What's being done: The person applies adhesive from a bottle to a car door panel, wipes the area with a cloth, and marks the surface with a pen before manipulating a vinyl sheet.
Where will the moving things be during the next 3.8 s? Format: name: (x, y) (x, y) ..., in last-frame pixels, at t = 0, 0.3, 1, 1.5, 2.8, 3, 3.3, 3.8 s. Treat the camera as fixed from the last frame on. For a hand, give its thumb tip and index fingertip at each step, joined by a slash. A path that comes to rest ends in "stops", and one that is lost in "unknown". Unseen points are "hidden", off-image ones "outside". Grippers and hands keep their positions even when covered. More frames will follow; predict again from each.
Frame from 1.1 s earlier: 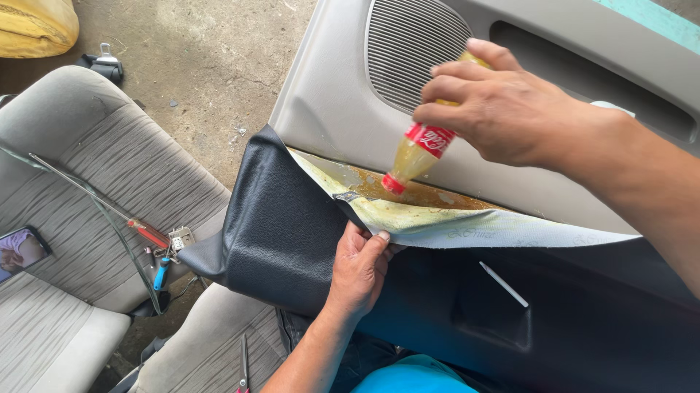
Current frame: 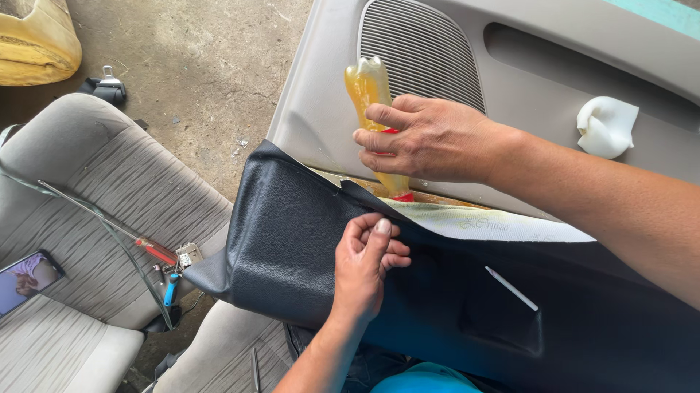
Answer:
Coca-Cola bottle of yellow adhesive: (381, 131) (410, 140) (513, 222) (520, 241) outside outside (632, 119) (582, 80)
black vinyl sheet with white backing: (470, 278) (473, 280) (484, 288) (500, 306) (477, 293) (480, 291) (493, 290) (494, 289)
left hand: (382, 224)/(387, 218) (381, 219)/(380, 230) (374, 221)/(359, 226) (395, 214)/(373, 209) (377, 240)/(373, 245) stops
right hand: (402, 152)/(369, 154) (417, 160)/(389, 156) (482, 219)/(473, 210) (472, 237)/(474, 230) unknown

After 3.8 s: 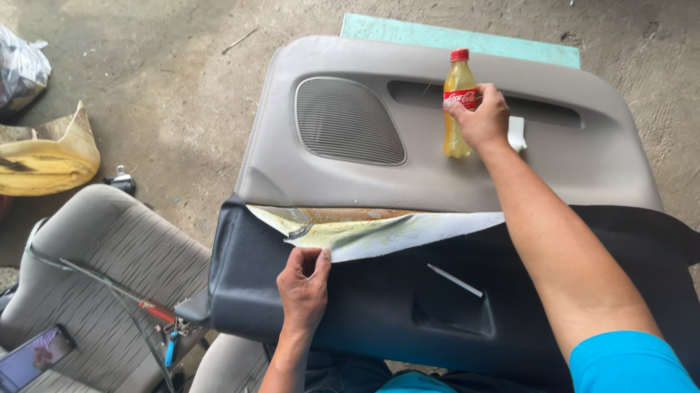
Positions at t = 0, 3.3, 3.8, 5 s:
Coca-Cola bottle of yellow adhesive: (459, 105) (446, 110) stops
black vinyl sheet with white backing: (432, 278) (432, 285) (441, 266) (429, 258)
left hand: (325, 252)/(323, 255) (319, 261)/(318, 263) (314, 242)/(309, 244) (296, 237)/(292, 238)
right hand: (446, 104)/(473, 93) (598, 339)/(600, 342) (582, 318)/(586, 336) (574, 308)/(582, 329)

